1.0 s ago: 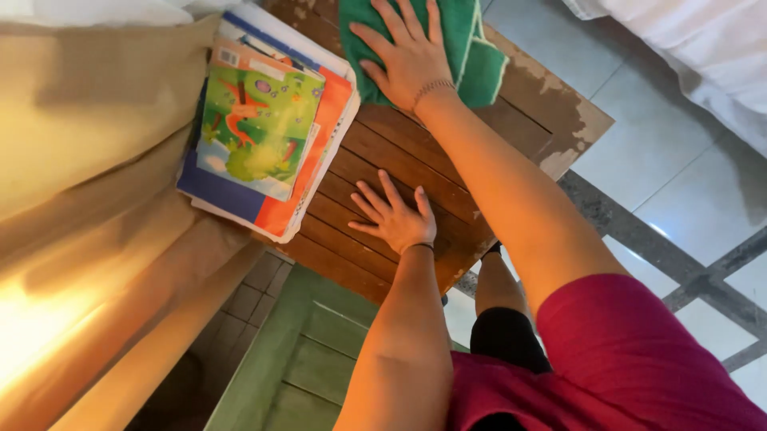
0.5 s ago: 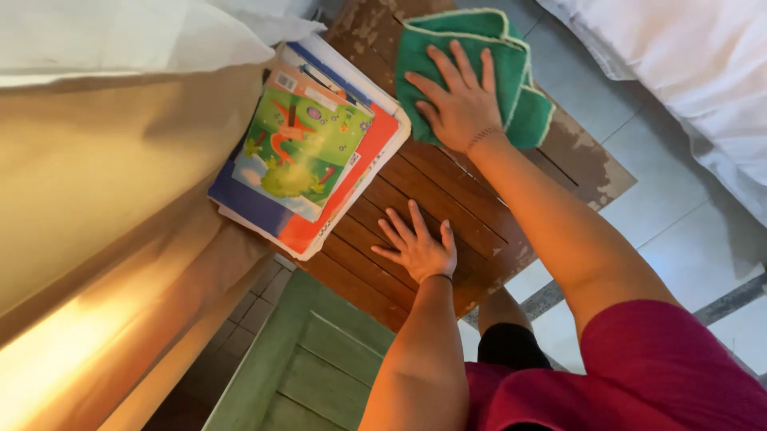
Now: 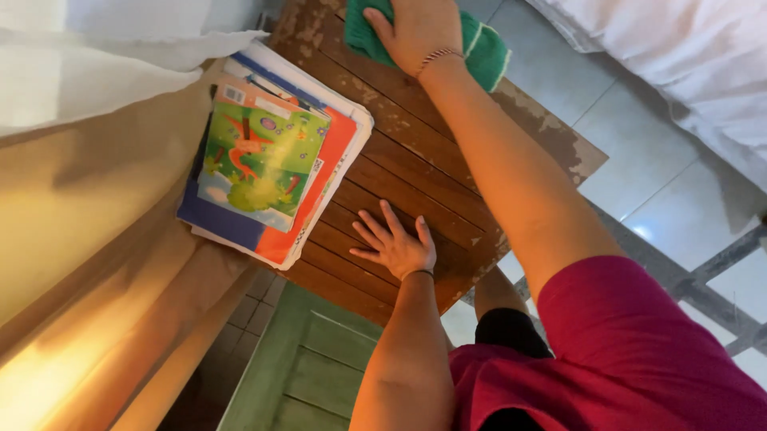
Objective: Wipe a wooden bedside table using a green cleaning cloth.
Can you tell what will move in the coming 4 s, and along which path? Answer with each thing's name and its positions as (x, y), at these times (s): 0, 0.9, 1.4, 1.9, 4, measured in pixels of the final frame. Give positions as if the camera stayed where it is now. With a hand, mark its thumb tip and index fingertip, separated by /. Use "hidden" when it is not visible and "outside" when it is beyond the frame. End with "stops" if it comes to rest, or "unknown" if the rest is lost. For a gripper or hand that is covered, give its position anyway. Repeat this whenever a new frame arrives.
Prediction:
green cleaning cloth: (439, 160) (455, 271) (468, 257) (531, 192) hidden
left hand: (421, 217)/(382, 200) (409, 211)/(370, 202) (399, 214)/(360, 209) (406, 217)/(369, 209) (440, 214)/(403, 198)

